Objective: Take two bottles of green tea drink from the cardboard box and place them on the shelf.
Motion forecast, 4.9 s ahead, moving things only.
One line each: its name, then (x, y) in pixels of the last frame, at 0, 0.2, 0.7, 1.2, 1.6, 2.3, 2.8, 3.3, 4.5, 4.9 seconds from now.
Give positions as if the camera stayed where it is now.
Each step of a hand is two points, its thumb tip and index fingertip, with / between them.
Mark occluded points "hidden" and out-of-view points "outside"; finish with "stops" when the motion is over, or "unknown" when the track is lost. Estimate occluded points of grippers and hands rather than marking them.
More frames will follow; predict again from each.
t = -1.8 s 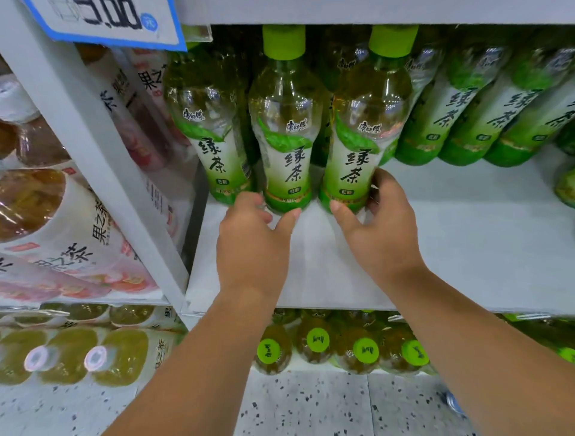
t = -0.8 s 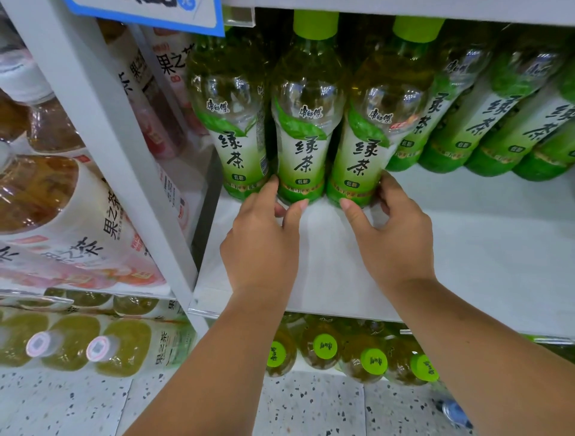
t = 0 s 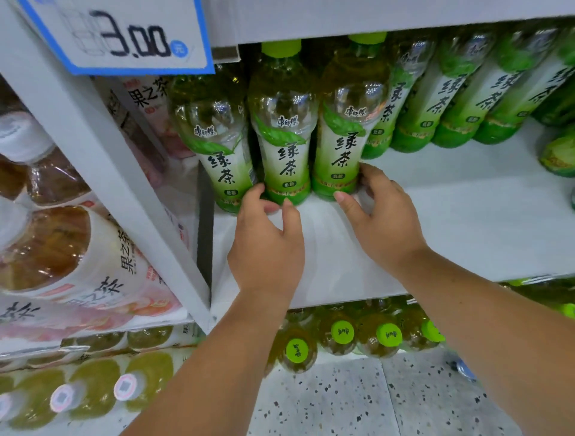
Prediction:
green tea bottle: (283, 126) (293, 150) stops
green tea bottle: (350, 121) (356, 136) stops
left hand: (286, 198)/(262, 181) (295, 208)/(280, 198) outside/(464, 377) unknown
right hand: (340, 191)/(352, 168) (357, 194)/(363, 180) outside unknown

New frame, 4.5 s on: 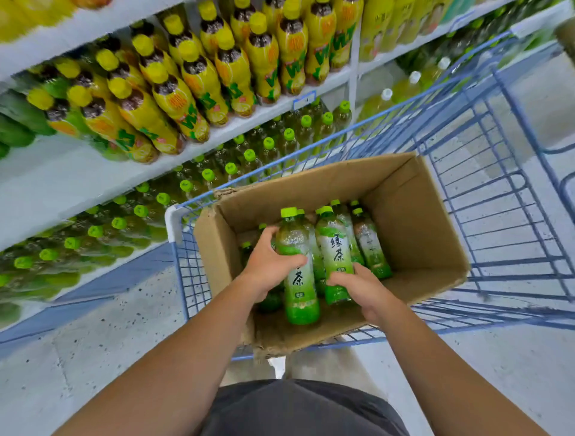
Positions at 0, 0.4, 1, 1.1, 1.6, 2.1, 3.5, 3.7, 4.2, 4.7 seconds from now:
green tea bottle: (296, 267) (229, 287) outside outside outside outside outside outside stops
green tea bottle: (334, 254) (309, 260) outside outside outside outside outside outside stops
left hand: (306, 260)/(290, 234) (239, 259)/(220, 230) outside outside outside outside (7, 193)/outside (2, 183)/outside outside outside
right hand: (328, 283)/(328, 274) (291, 280)/(298, 264) outside outside outside (1, 220)/(8, 204) (21, 186)/(28, 167) (18, 174)/(19, 159) (18, 169)/(20, 146) (13, 169)/(19, 142)

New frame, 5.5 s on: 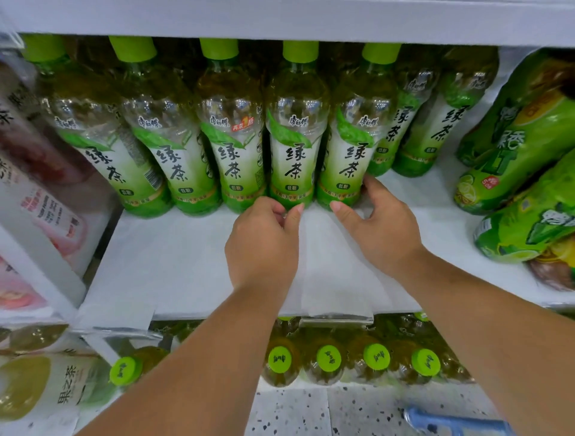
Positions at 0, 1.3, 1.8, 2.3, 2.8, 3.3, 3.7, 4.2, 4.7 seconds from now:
green tea bottle: (296, 130) (306, 146) stops

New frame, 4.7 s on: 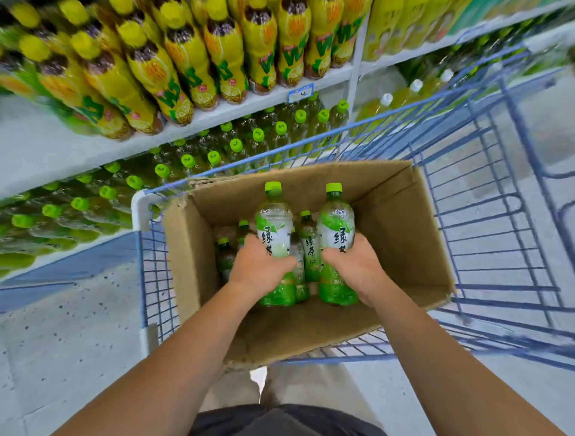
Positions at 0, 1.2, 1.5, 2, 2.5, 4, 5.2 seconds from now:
green tea bottle: (275, 243) outside outside outside outside (2, 65) (21, 81)
green tea bottle: (336, 245) outside outside outside (19, 106) (25, 60) (26, 66)
left hand: (298, 258)/(273, 252) outside outside outside outside (2, 120)/outside (13, 126)/(9, 119)
right hand: (322, 254)/(331, 246) outside outside outside (12, 148)/(24, 132) (29, 113)/(45, 92) (40, 116)/(49, 109)

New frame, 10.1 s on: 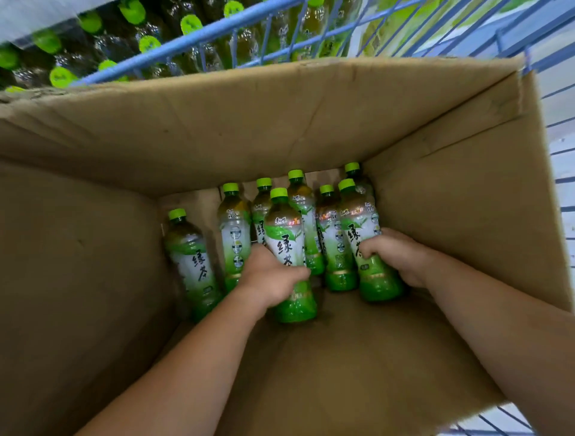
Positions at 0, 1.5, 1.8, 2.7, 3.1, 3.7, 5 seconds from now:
green tea bottle: (287, 256) hidden hidden outside outside outside outside
green tea bottle: (367, 241) hidden hidden outside outside outside outside

